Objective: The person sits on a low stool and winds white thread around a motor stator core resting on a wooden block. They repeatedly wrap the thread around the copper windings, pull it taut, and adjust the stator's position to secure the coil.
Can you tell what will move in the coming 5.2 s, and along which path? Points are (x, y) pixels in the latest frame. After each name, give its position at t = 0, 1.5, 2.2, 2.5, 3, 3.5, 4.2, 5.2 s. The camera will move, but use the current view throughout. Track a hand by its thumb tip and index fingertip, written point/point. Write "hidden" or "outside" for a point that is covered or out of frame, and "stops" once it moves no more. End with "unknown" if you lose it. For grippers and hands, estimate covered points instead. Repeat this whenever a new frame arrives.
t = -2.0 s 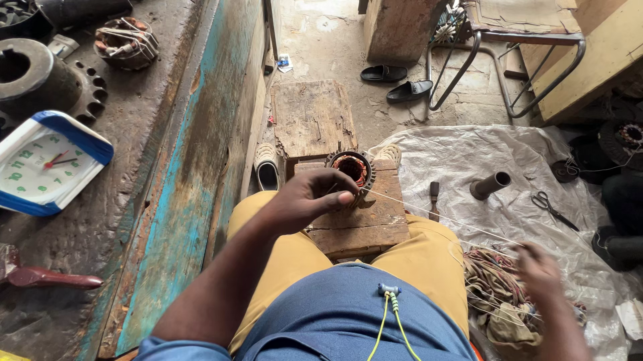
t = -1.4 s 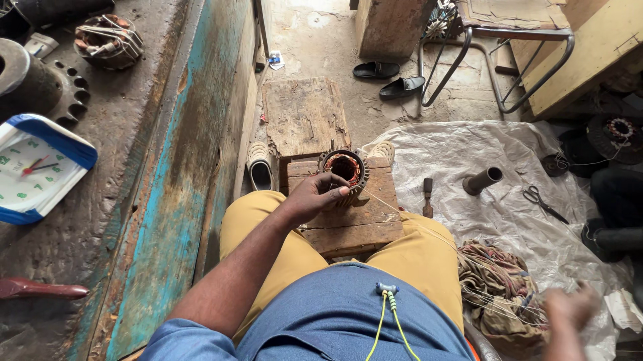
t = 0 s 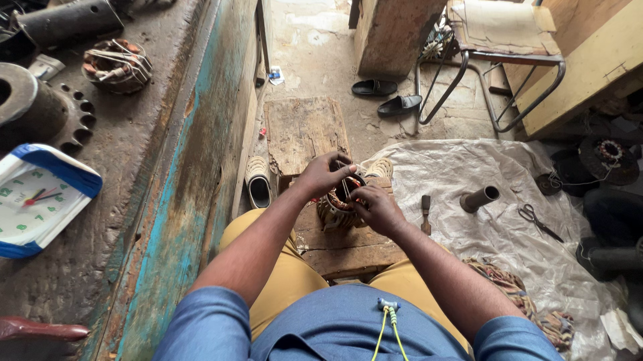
white thread: (347, 191) (340, 199) (380, 220) (381, 218) (378, 216) (382, 219) (373, 218) (394, 225)
left hand: (356, 168)/(351, 163) (328, 248)/(335, 197) (336, 253)/(341, 202) (341, 219)/(340, 198) (351, 208)/(349, 204) (347, 203)/(346, 200) stops
right hand: (353, 204)/(353, 199) (355, 199)/(354, 197) (362, 175)/(359, 170) (366, 177)/(365, 174) (362, 179)/(359, 176) (369, 175)/(366, 171) (383, 228)/(377, 228) (470, 230)/(462, 235)

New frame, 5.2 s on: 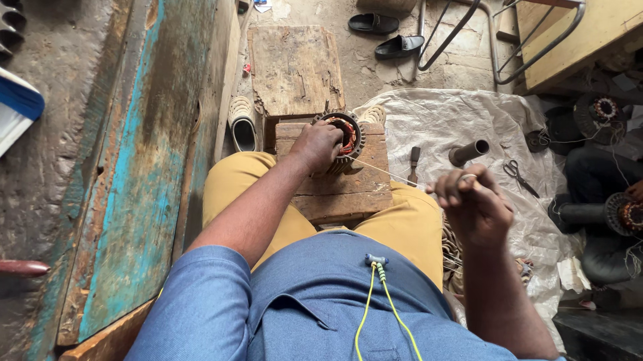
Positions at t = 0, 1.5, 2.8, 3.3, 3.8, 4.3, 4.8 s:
white thread: (392, 175) (385, 196) (405, 200) (397, 207) (412, 211) (393, 220) (374, 230)
left hand: (342, 149)/(338, 142) (336, 155)/(341, 132) (338, 169)/(334, 144) (324, 147)/(333, 133) (386, 216)/(373, 207) (325, 211)/(318, 205) (380, 244)/(392, 221)
right hand: (475, 186)/(465, 191) (476, 250)/(461, 251) (489, 251)/(470, 246) (467, 265)/(450, 258) (520, 252)/(501, 247) (469, 243)/(466, 233) (379, 238)/(374, 222)

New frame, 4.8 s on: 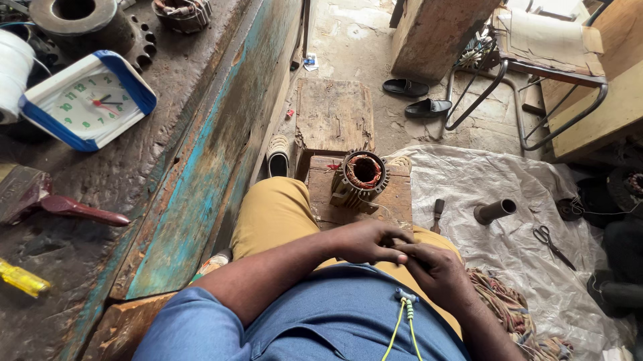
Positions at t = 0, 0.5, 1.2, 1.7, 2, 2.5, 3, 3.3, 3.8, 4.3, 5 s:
white thread: (400, 251) (379, 198) (382, 192) (359, 215) (367, 186) (401, 248) (369, 212) (392, 212) (407, 248) (388, 226) (386, 195)
left hand: (406, 261)/(417, 244) (268, 138)/(266, 133) (277, 105)/(281, 105) (409, 272)/(414, 256) (282, 129)/(276, 104) (385, 240)/(393, 237) (414, 259)/(425, 227) (342, 180)/(358, 171) (400, 259)/(411, 234) (387, 222)/(385, 173) (277, 118)/(263, 107)
right hand: (403, 259)/(399, 245) (497, 260)/(493, 250) (461, 258)/(456, 250) (413, 267)/(410, 256) (462, 258)/(459, 248) (427, 271)/(419, 261) (424, 274)/(416, 262) (450, 276)/(443, 267) (419, 272)/(414, 266) (427, 271)/(420, 259) (477, 268)/(472, 261)

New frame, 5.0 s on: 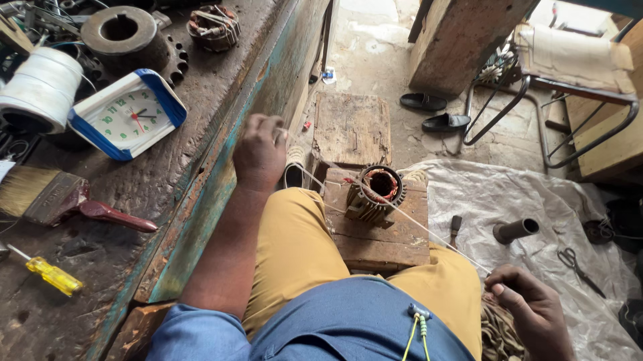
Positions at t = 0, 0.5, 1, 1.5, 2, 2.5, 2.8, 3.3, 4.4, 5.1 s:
white thread: (402, 213) (415, 259) (379, 227) (411, 266) (431, 269) (436, 267) (347, 224) (358, 216) (350, 214) (332, 205)
left hand: (296, 134)/(283, 123) (399, 250)/(398, 243) (343, 172)/(333, 145) (404, 269)/(397, 269) (402, 273)/(395, 275) (401, 276)/(402, 287) (401, 279)/(399, 291) (383, 254)/(386, 272) (405, 265)/(399, 260) (398, 246)/(397, 212)
right hand: (496, 291)/(490, 284) (438, 293)/(430, 280) (460, 286)/(451, 278) (432, 276)/(429, 265) (482, 261)/(480, 255) (500, 256)/(509, 255) (511, 258)/(520, 254) (498, 251)/(503, 248) (424, 240)/(423, 232) (421, 258)/(416, 241)

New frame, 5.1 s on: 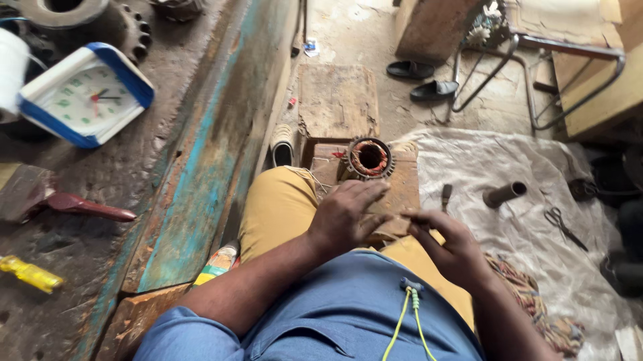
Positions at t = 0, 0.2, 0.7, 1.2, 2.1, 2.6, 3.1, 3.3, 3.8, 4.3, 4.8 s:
motor stator with copper windings: (368, 161) (368, 161) (368, 161) (368, 161) (368, 161) (368, 161) (368, 161) (370, 167) (365, 173) (366, 174) (367, 182)
white thread: (320, 183) (373, 238) (385, 245) (385, 240) (395, 231) (403, 236) (402, 237) (392, 233) (379, 227) (369, 217) (384, 219)
left hand: (389, 219)/(386, 185) (390, 209)/(405, 178) (404, 240)/(422, 223) (383, 234)/(386, 225) (376, 235)/(373, 234) (389, 229)/(388, 223) (387, 217)/(384, 204) (370, 190)/(365, 158) (357, 195)/(373, 134) (359, 196)/(372, 137) (367, 209)/(370, 151)
right hand: (412, 230)/(407, 213) (416, 256)/(404, 239) (432, 273)/(415, 258) (443, 260)/(436, 242) (435, 256)/(431, 245) (428, 253)/(425, 239) (435, 249)/(434, 236) (441, 240)/(440, 229) (444, 240)/(443, 231) (428, 231)/(428, 219) (419, 219)/(418, 208)

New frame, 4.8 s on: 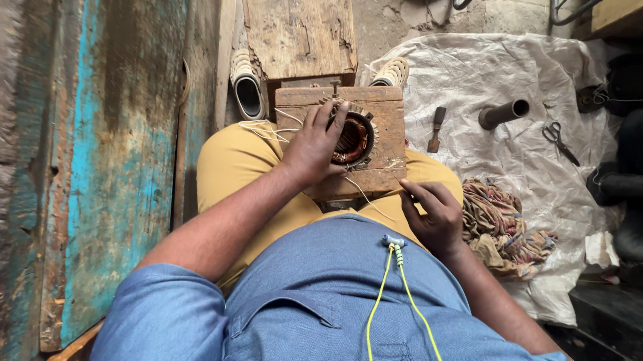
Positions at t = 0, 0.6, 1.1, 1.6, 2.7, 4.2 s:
white thread: (362, 194) (361, 192) (358, 190) (354, 188) (269, 135) (281, 140)
left hand: (343, 173)/(346, 101) (346, 190)/(346, 131) (348, 188)/(348, 132) (346, 189)/(348, 133) (346, 179)/(351, 131) (351, 187)/(357, 137)
right hand: (404, 193)/(404, 181) (384, 182)/(381, 171) (374, 186)/(369, 172) (371, 187)/(367, 175) (366, 184)/(358, 166) (364, 178)/(359, 169)

